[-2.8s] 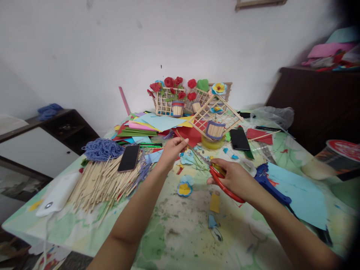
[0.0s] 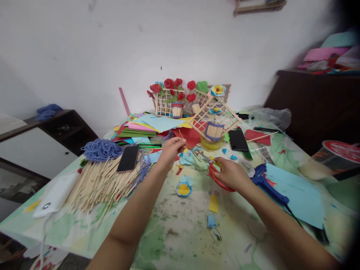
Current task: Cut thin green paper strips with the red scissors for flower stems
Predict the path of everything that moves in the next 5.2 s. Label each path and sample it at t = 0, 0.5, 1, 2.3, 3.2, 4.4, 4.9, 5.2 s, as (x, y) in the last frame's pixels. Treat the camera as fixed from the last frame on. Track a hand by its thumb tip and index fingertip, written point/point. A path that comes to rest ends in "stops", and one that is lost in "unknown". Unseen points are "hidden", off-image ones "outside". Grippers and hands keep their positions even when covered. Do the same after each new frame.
thin green stem strip: (184, 141) (197, 163) (195, 168) (197, 169) (196, 167) (194, 167) (205, 156) (204, 160)
left hand: (188, 140)/(185, 144) (199, 162)/(196, 167) (197, 164)/(194, 168) (198, 167)/(195, 170) (195, 163)/(192, 168) (189, 159)/(186, 163) (182, 155)/(180, 160) (181, 154)/(180, 158)
right hand: (211, 169)/(214, 164) (207, 165)/(209, 170) (197, 170)/(197, 173) (199, 171)/(198, 174) (201, 169)/(199, 171) (198, 170)/(201, 176) (213, 155)/(212, 159) (210, 160)/(211, 164)

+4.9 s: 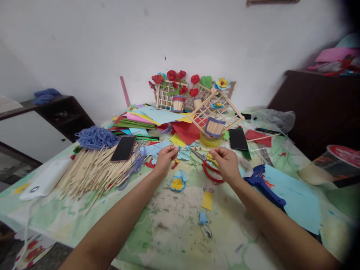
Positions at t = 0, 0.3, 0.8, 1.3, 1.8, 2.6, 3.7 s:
blue and yellow paper flower: (178, 184) (178, 184) (178, 184) (178, 184) (178, 184) (181, 181) (195, 165)
thin green stem strip: (203, 151) (201, 155) (200, 161) (219, 146) (220, 145) (205, 159) (199, 165)
left hand: (179, 149)/(177, 153) (178, 148)/(177, 151) (197, 163)/(195, 165) (193, 159)/(190, 161) (185, 157)/(183, 159) (182, 178)/(181, 176) (198, 167)/(197, 170)
right hand: (211, 151)/(210, 155) (208, 155)/(208, 160) (206, 156)/(206, 161) (223, 142)/(224, 145) (224, 142)/(225, 146) (207, 158)/(205, 159) (199, 167)/(200, 173)

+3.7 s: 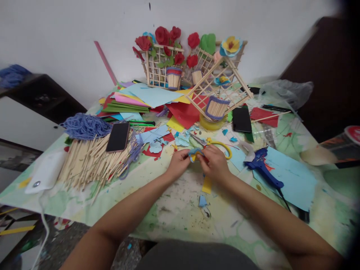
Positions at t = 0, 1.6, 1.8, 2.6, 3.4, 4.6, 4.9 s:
blue and yellow paper flower: (194, 154) (178, 140) (182, 145) (193, 161) (188, 160) (185, 160) (183, 161)
thin green stem strip: (199, 153) (200, 147) (198, 153) (201, 156) (196, 154) (190, 161) hidden
left hand: (198, 156)/(197, 158) (181, 142)/(180, 142) unknown
right hand: (199, 155)/(200, 161) (215, 145)/(216, 148) (202, 153)/(207, 157) (204, 153)/(204, 155) (197, 155)/(197, 158) (193, 163)/(192, 164) (192, 167)/(190, 169)

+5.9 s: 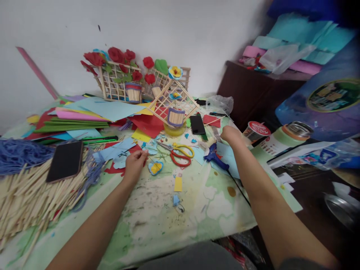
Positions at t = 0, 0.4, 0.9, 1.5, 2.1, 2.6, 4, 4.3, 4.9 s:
long thin white wire: hidden hidden hidden (248, 88) (142, 143) (157, 145) (145, 140) (168, 145) hidden
left hand: (148, 150)/(149, 156) (148, 150)/(148, 155) (147, 150)/(148, 155) (148, 152)/(147, 148) (134, 125)/(137, 123) (142, 128)/(146, 132) (99, 121)/(99, 118) (94, 116)/(95, 114) (89, 118)/(88, 115)
right hand: (221, 136)/(223, 134) (217, 137)/(220, 134) (219, 138)/(222, 136) (232, 110)/(228, 113) (153, 161)/(156, 165) (170, 155)/(172, 160) (176, 156)/(178, 163) (193, 155)/(194, 162) (219, 139)/(223, 137)

